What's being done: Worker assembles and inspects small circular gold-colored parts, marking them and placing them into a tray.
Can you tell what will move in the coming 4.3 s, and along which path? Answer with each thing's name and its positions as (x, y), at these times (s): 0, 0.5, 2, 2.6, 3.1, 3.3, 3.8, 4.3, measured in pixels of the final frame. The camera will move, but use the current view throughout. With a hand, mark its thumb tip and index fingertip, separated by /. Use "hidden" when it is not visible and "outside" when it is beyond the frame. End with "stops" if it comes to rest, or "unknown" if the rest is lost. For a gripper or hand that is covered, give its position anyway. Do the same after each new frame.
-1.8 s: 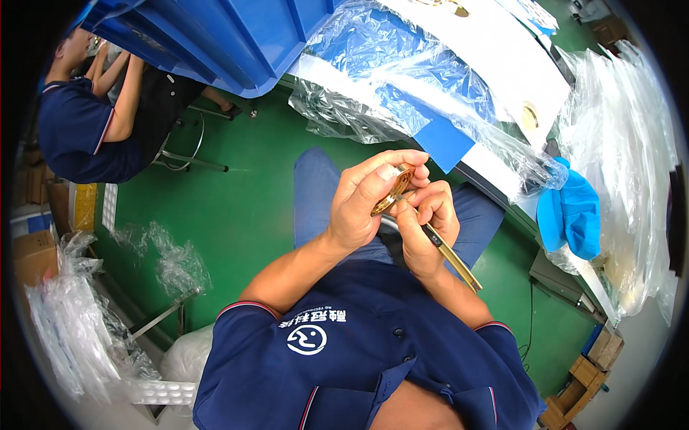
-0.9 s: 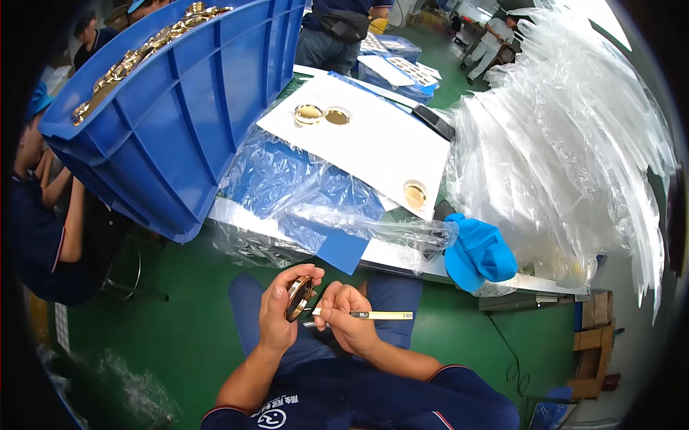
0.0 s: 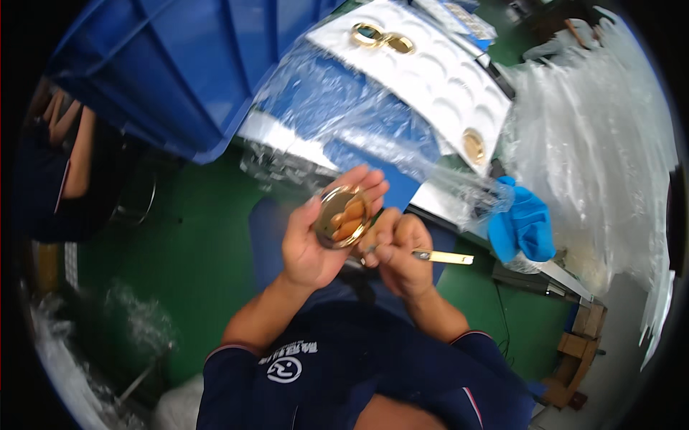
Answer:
round gold compact part: (343, 217) (350, 222) (368, 230) (370, 231) (370, 230) (370, 231) (371, 225) (367, 236)
gold utility knife: (428, 256) (436, 251) (422, 276) (424, 273) (422, 277) (421, 277) (426, 274) (414, 284)
left hand: (310, 194)/(362, 170) (313, 204)/(358, 176) (355, 221)/(383, 191) (360, 218)/(390, 195) (363, 218)/(390, 194) (361, 220)/(391, 197) (345, 215)/(386, 190) (340, 218)/(381, 213)
right hand: (379, 250)/(404, 249) (396, 237)/(417, 241) (378, 240)/(397, 249) (378, 239)/(396, 250) (378, 239)/(398, 252) (376, 241)/(395, 253) (380, 240)/(400, 250) (369, 248)/(389, 259)

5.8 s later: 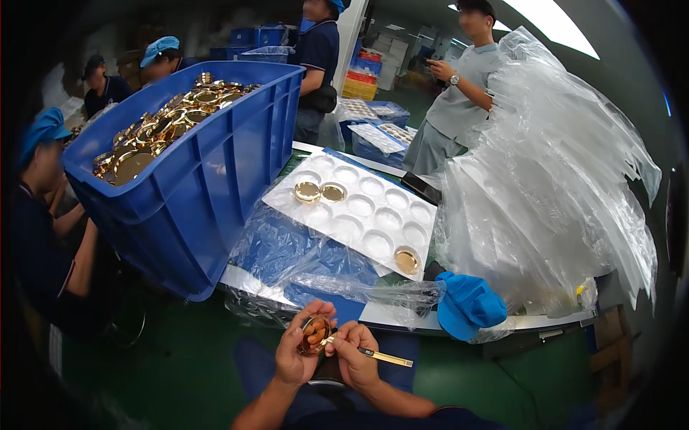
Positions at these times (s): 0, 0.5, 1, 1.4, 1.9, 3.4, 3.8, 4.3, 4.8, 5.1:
round gold compact part: (313, 334) (321, 343) (320, 354) (324, 357) (325, 353) (340, 329) (334, 337) (333, 341) stops
gold utility knife: (375, 355) (382, 361) (383, 375) (399, 382) (386, 375) (378, 370) (384, 367) (382, 374) (376, 385) (374, 388)
left hand: (295, 327)/(319, 305) (305, 329)/(330, 311) (301, 337)/(333, 323) (302, 338)/(336, 323) (308, 333)/(338, 327) (330, 325)/(349, 319) (328, 328)/(346, 314) (324, 336)/(346, 322) (324, 341)/(348, 329) (323, 344)/(347, 334)
right hand: (336, 341)/(351, 344) (342, 346)/(359, 347) (343, 362)/(361, 363) (358, 369)/(377, 366) (349, 363)/(366, 364) (337, 352)/(356, 360) (345, 350)/(363, 356) (341, 354)/(359, 361) (336, 359)/(353, 369) (335, 361)/(352, 371)

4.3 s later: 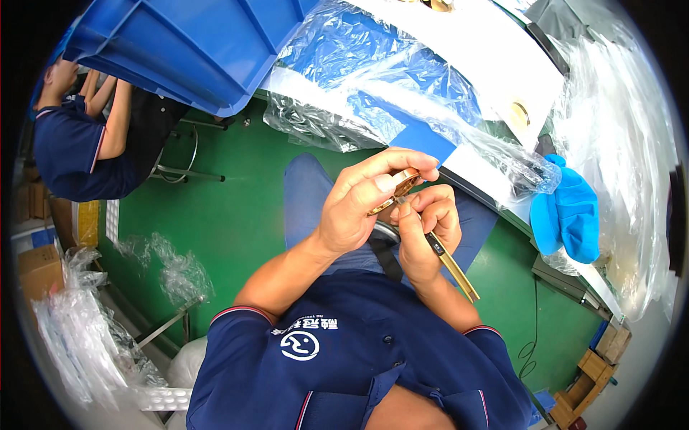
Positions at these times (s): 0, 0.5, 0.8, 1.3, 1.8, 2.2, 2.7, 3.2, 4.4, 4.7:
round gold compact part: (397, 188) (398, 193) (397, 196) (398, 193) (399, 196) (400, 197) (398, 199) (400, 198) (391, 202) (383, 194)
gold utility knife: (446, 258) (432, 270) (427, 272) (439, 267) (431, 272) (434, 271) (437, 265) (436, 270) (446, 259) (450, 254)
left hand: (385, 178)/(425, 163) (383, 184)/(424, 174) (381, 189)/(420, 182) (385, 184)/(421, 176) (382, 191)/(421, 178) (384, 194)/(422, 183) (385, 198)/(422, 190) (386, 200)/(420, 189) (372, 195)/(414, 185) (364, 196)/(409, 178)
right hand: (403, 208)/(423, 225) (395, 212)/(412, 234) (392, 215)/(410, 237) (399, 214)/(417, 233) (396, 214)/(413, 236) (395, 217)/(413, 236) (392, 217)/(412, 236) (396, 214)/(415, 234) (399, 216)/(422, 234) (406, 214)/(427, 232)

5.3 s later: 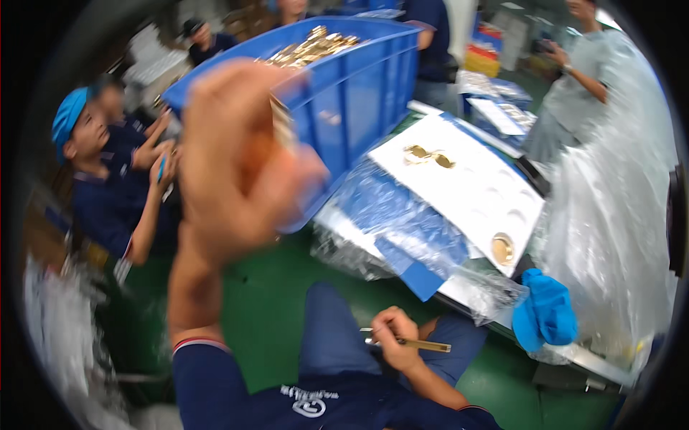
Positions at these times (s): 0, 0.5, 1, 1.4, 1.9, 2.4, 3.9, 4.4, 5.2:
gold utility knife: (411, 343) (390, 346) (387, 345) (394, 340) (393, 337) (401, 337) (454, 335) (485, 321) (494, 338)
round gold compact part: (503, 249) (503, 249) (503, 249) (503, 249) (505, 252) (501, 248) (367, 298) (402, 298) (436, 311)
left hand: (317, 154)/(303, 80) (268, 70)/(262, 72) (454, 224)/(464, 218) (497, 253)/(491, 240) (503, 265)/(492, 244) (495, 250)/(499, 232) (341, 279)/(379, 267) (384, 261)/(426, 272) (422, 275)/(461, 290)
right hand: (375, 325)/(376, 324) (357, 336)/(359, 332) (372, 347)/(376, 343) (379, 339)/(383, 336) (379, 337)/(384, 333) (382, 336)/(385, 333) (427, 336)/(433, 332) (465, 309)/(456, 315) (513, 334)/(495, 327)

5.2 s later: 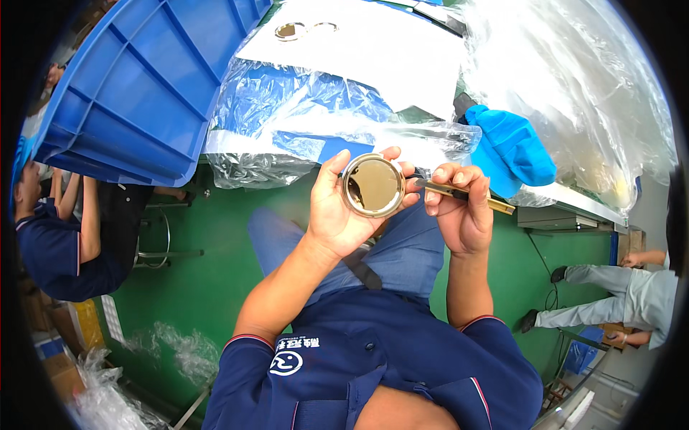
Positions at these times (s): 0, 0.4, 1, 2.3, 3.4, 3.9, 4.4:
gold utility knife: (465, 195) (461, 186) (451, 183) (399, 180) (407, 194) (397, 198) (405, 203)
round gold compact part: (374, 185) (370, 183) (359, 188) (352, 180) (305, 179) (299, 178) (305, 184)
left hand: (341, 149)/(397, 148) (337, 149)/(393, 149) (323, 145)/(380, 160) (347, 198)/(357, 149) (285, 164)/(324, 137) (271, 165)/(317, 140) (273, 169)/(322, 146)
right hand: (488, 184)/(460, 181) (458, 183)/(455, 169) (441, 170)/(435, 159) (357, 192)/(346, 187) (405, 169)/(378, 189) (367, 196)/(365, 189) (358, 207)/(363, 187)

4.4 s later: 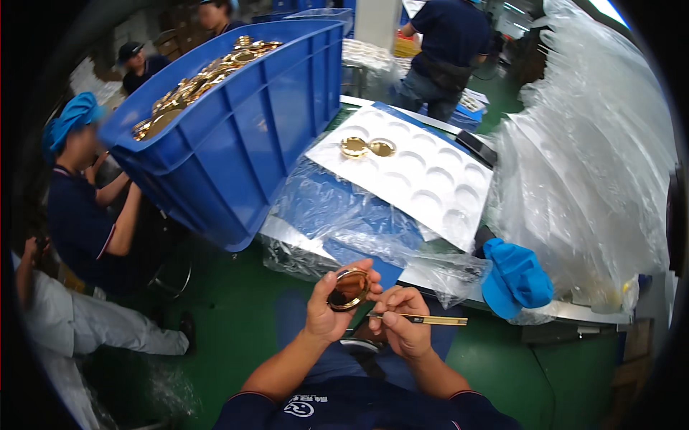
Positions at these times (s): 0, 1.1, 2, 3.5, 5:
gold utility knife: (422, 319) (416, 346) (406, 355) (408, 354) (413, 352)
round gold compact part: (349, 289) (368, 306) (377, 300) stops
left hand: (329, 272)/(368, 263) (356, 292)/(385, 283) (368, 299)/(390, 288) stops
right hand: (385, 316)/(393, 302) (378, 323)/(396, 328) (370, 321)/(387, 335) (373, 320)/(387, 335) (376, 322)/(393, 332)

